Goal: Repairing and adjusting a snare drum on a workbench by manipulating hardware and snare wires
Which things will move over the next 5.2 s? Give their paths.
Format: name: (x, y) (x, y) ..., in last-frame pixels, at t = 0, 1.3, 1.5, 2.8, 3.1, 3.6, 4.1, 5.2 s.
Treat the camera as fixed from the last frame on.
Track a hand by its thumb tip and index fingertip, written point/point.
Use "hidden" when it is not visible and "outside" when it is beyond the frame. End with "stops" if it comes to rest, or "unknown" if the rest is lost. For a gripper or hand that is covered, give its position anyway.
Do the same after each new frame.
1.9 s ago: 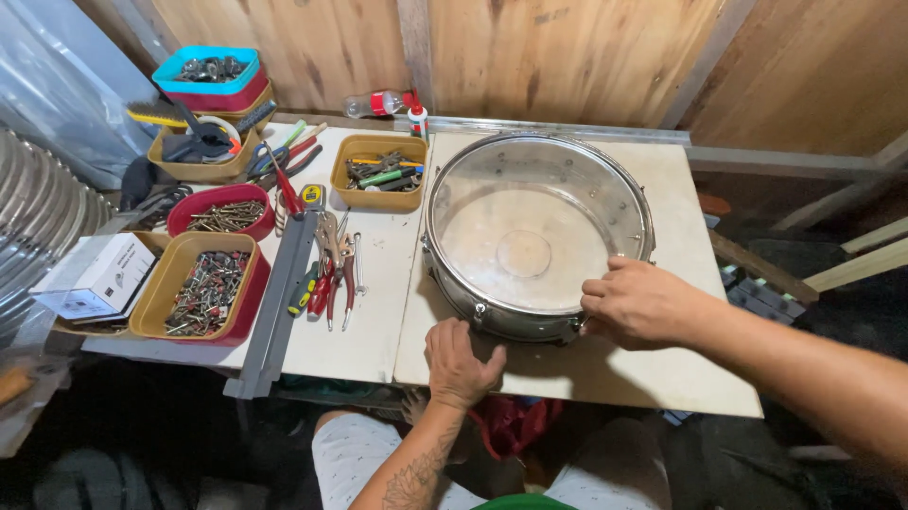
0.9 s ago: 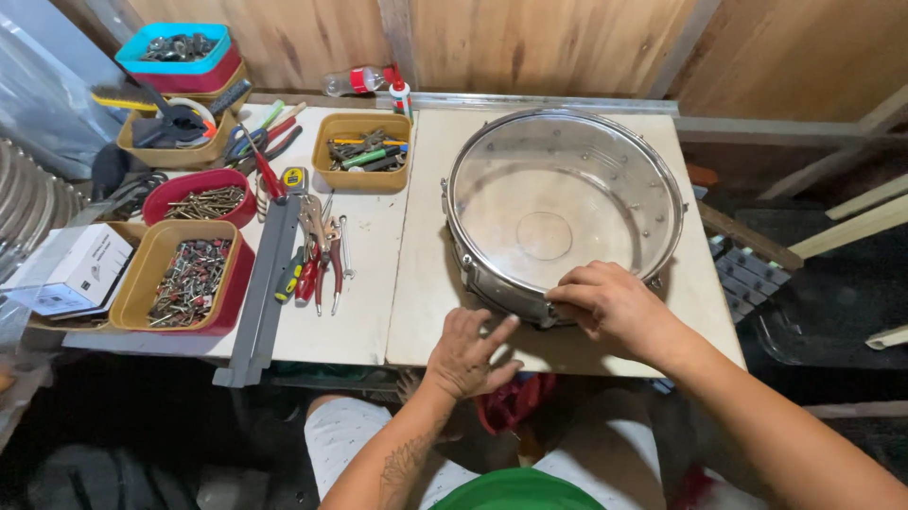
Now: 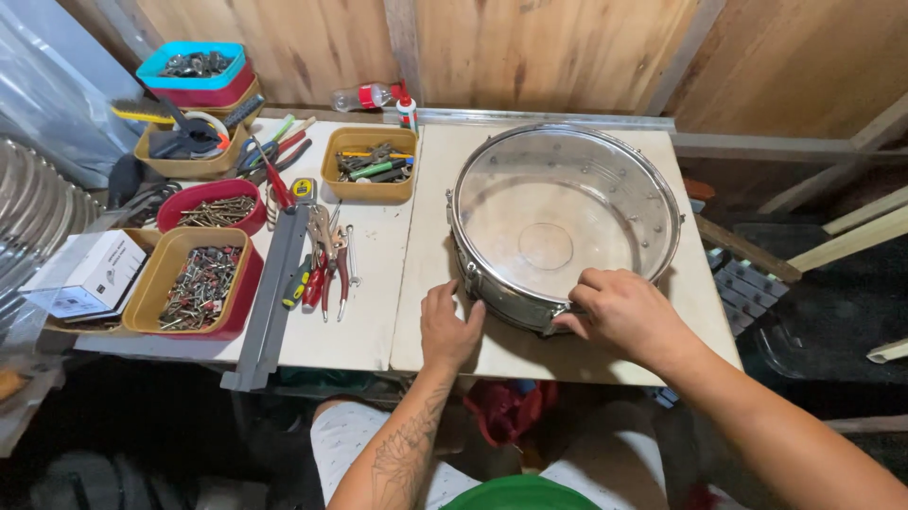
left hand: (480, 305)/(457, 282) (517, 344)/(494, 352) (517, 344)/(496, 350) (525, 346)/(498, 349) stops
right hand: (562, 320)/(580, 303) (642, 316)/(641, 307) (611, 300)/(647, 310) (608, 293)/(661, 320) (665, 297)/(615, 289) (649, 306)/(614, 294) (606, 294)/(651, 316) (634, 307)/(641, 302)

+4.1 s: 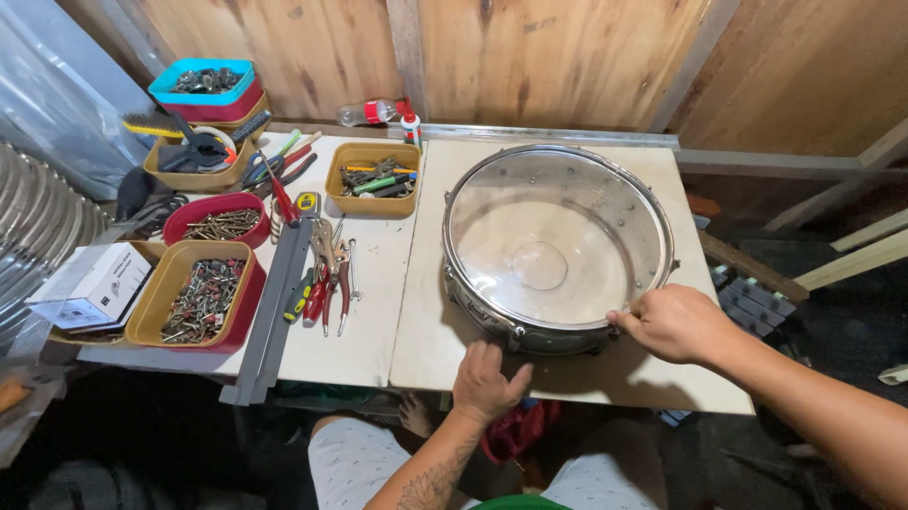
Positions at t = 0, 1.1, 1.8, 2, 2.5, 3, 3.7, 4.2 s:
metal snare drum with clear head: (558, 248) (558, 248) (558, 248) (558, 250) (553, 247) (536, 241) stops
small metal drum key: hidden hidden (615, 322) (609, 370) (598, 359) (619, 306) (600, 307) hidden
left hand: (527, 365)/(498, 369) (529, 365)/(497, 369) (508, 355)/(494, 352) (460, 330)/(457, 324) (452, 315)/(447, 321) (477, 350)/(469, 355) (485, 354)/(470, 360) (489, 350)/(474, 348)
right hand: (609, 315)/(656, 338) (638, 329)/(645, 323) (612, 322)/(614, 316) (581, 378)/(585, 371) (582, 353)/(589, 350) (628, 306)/(625, 294) (624, 316)/(598, 318) (632, 329)/(605, 300)

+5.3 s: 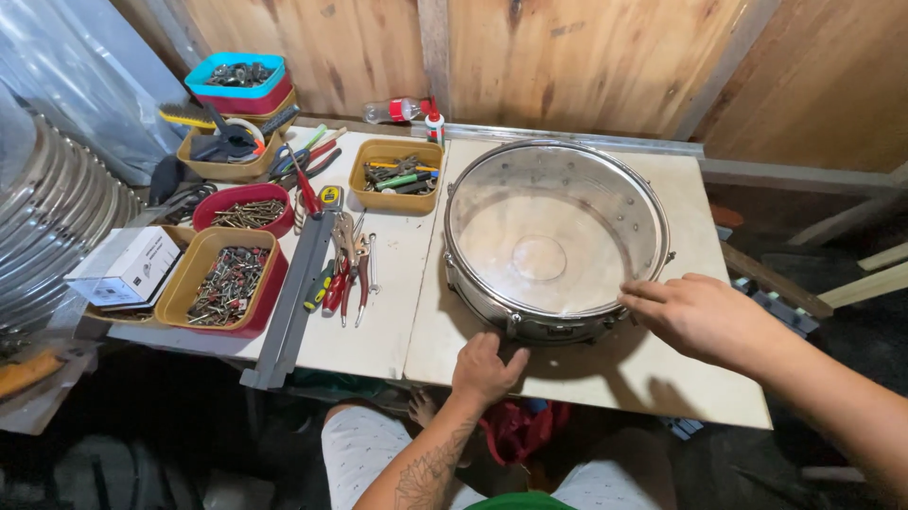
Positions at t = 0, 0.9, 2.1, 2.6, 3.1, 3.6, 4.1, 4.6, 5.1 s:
left hand: (523, 351)/(494, 359) (530, 354)/(498, 352) (533, 357)/(499, 355) (532, 359)/(499, 357) (533, 360)/(500, 354) (530, 356)/(499, 356) (530, 357)/(497, 359) (531, 358)/(500, 358) (485, 336)/(475, 335)
right hand: (645, 320)/(621, 299) (614, 289)/(643, 322) (607, 298)/(637, 322) (638, 320)/(622, 303) (612, 316)/(636, 314) (643, 313)/(614, 292) (641, 316)/(611, 303) (608, 319)/(632, 312) (627, 309)/(624, 299)

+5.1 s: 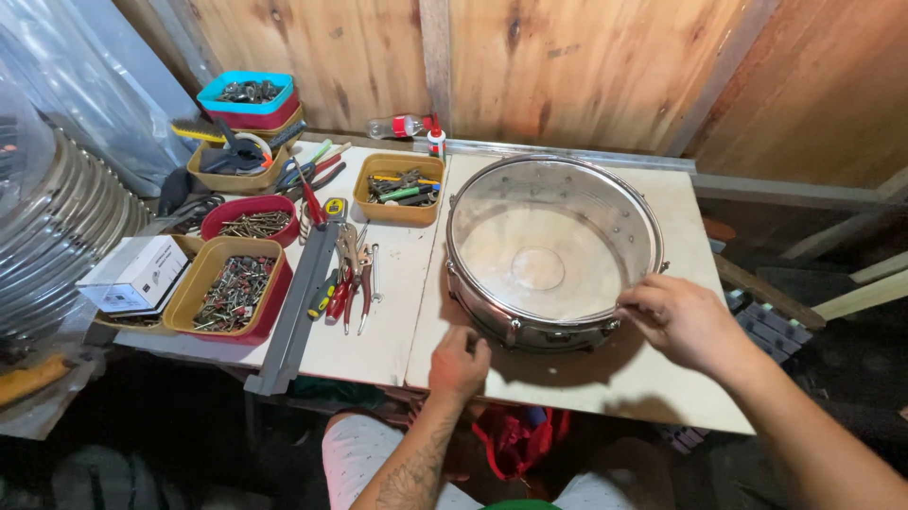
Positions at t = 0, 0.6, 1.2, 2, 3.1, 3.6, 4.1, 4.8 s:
metal snare drum with clear head: (553, 252) (559, 256) (580, 250) stops
small metal drum key: (620, 313) (569, 385) (613, 331) (586, 325) hidden hidden hidden hidden
left hand: (487, 343)/(476, 342) (474, 323)/(470, 333) (559, 393)/(551, 387) (504, 336)/(492, 322) (513, 336)/(488, 307) stops
right hand: (625, 316)/(621, 306) (572, 383)/(569, 382) (618, 339)/(612, 324) (605, 338)/(591, 336) (612, 330)/(596, 318) (577, 318)/(607, 336) (621, 323)/(592, 314) (577, 316)/(616, 325)

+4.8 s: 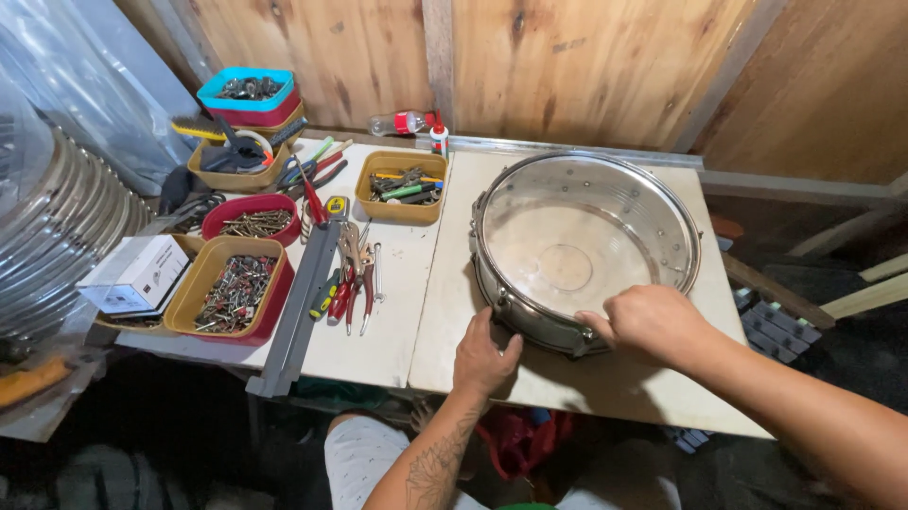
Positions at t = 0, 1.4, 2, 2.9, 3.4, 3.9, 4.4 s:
left hand: (520, 340)/(491, 310) (523, 346)/(494, 314) (523, 341)/(497, 312) (522, 338)/(494, 309) (519, 340)/(493, 310) (517, 339)/(493, 309) (545, 373)/(521, 339)
right hand: (583, 320)/(623, 329) (596, 313)/(622, 316) (632, 338)/(595, 329) (590, 347)/(615, 336) (589, 337)/(617, 339) (592, 392)/(595, 385) (650, 341)/(647, 351)

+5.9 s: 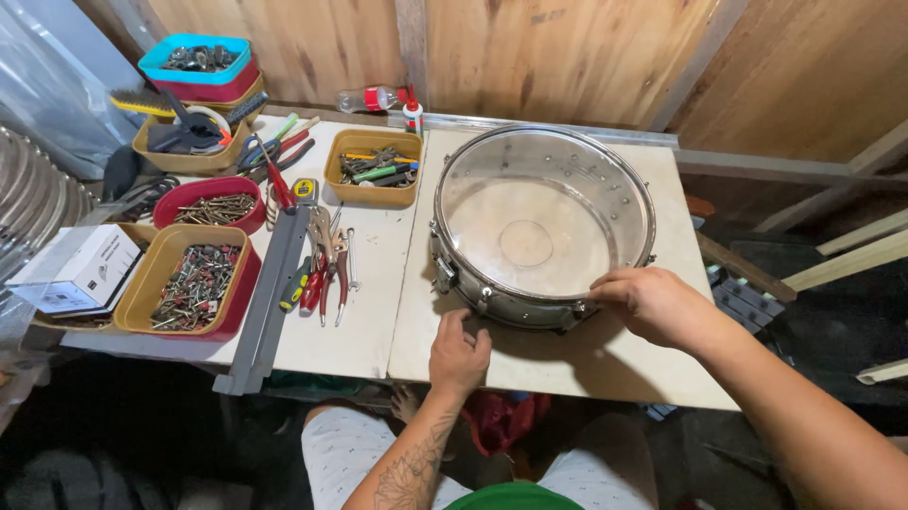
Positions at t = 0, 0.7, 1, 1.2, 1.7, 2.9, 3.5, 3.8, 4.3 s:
left hand: (483, 334)/(470, 315) (485, 334)/(470, 314) (486, 334)/(470, 312) (487, 335)/(470, 312) (495, 335)/(471, 310) (498, 335)/(467, 308) stops
right hand: (604, 304)/(587, 301) (591, 315)/(577, 306) (608, 309)/(586, 304) (608, 318)/(586, 310) (597, 314)/(594, 289) (609, 313)/(583, 299) (593, 325)/(588, 306) (595, 332)/(595, 303) (588, 329)/(589, 306)

